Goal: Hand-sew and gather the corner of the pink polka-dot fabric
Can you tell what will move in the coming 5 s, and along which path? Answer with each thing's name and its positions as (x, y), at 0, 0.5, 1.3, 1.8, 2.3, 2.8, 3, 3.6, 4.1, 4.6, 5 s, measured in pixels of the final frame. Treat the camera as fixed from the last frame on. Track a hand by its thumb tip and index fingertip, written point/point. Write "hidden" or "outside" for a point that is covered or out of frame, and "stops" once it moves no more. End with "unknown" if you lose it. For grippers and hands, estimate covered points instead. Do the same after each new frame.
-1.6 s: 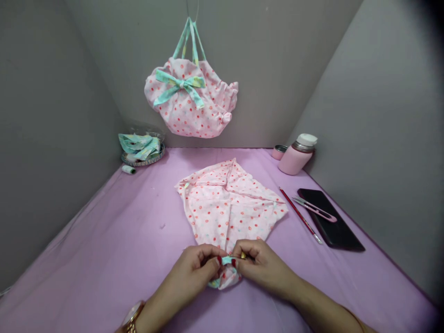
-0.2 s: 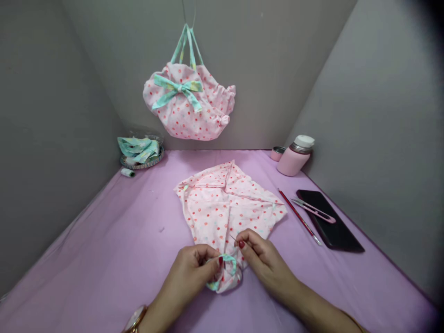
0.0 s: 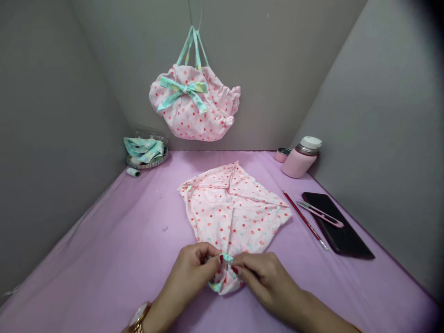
sewing needle with thread: (230, 265) (230, 260) (231, 259) (231, 259) (232, 265) (236, 275) (234, 272) (231, 260) (231, 255) (235, 252) (231, 245)
left hand: (223, 258)/(224, 264) (222, 259)/(223, 265) (222, 260)/(227, 269) (223, 261)/(229, 269) (225, 265)/(229, 275) (232, 271)/(232, 284) (234, 272)/(232, 282) (230, 254)/(225, 265) (233, 254)/(225, 262) (237, 253)/(229, 263) (234, 252)/(230, 261)
right hand: (238, 268)/(230, 276) (238, 265)/(229, 274) (239, 265)/(233, 277) (239, 263)/(230, 272) (240, 267)/(231, 277) (239, 274)/(235, 283) (236, 274)/(233, 281) (236, 260)/(233, 269) (232, 254)/(234, 264) (233, 251)/(239, 258) (233, 249)/(234, 254)

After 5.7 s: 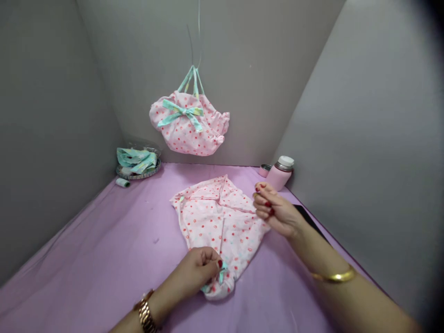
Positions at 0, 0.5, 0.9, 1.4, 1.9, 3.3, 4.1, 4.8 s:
sewing needle with thread: (256, 189) (223, 246) (274, 198) (232, 250) (272, 201) (227, 259) stops
left hand: (225, 264)/(220, 270) (226, 258)/(221, 266) (226, 258)/(221, 267) (227, 257)/(222, 266) (227, 259)/(221, 267) (226, 253)/(223, 262) (227, 256)/(220, 264) (223, 252)/(219, 261)
right hand: (262, 183)/(264, 187) (230, 252)/(227, 247) (276, 198)/(275, 203) (231, 252)/(233, 258) (269, 200)/(269, 196) (225, 263)/(226, 269) (224, 264)/(230, 264) (237, 259)/(231, 269)

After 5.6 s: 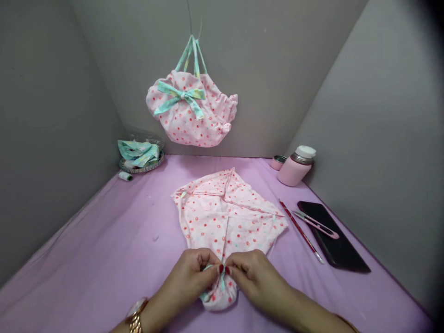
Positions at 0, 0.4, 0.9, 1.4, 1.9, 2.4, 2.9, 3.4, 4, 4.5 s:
sewing needle with thread: (225, 267) (227, 263) (226, 266) (225, 262) (223, 259) (221, 258) (221, 258) (220, 257) (218, 255) (221, 257)
left hand: (220, 264)/(219, 272) (221, 258)/(218, 266) (220, 261)/(219, 268) (218, 258)/(219, 266) (223, 256)/(220, 263) (222, 256)/(217, 264) (219, 253)/(216, 262) (219, 251)/(215, 259) (218, 253)/(212, 261) (224, 258)/(217, 269)
right hand: (232, 268)/(229, 282) (236, 266)/(227, 275) (236, 268)/(228, 279) (232, 265)/(226, 276) (227, 262)/(224, 270) (226, 261)/(219, 270) (228, 263)/(220, 273) (222, 261)/(212, 268) (225, 261)/(217, 266) (224, 262)/(218, 268)

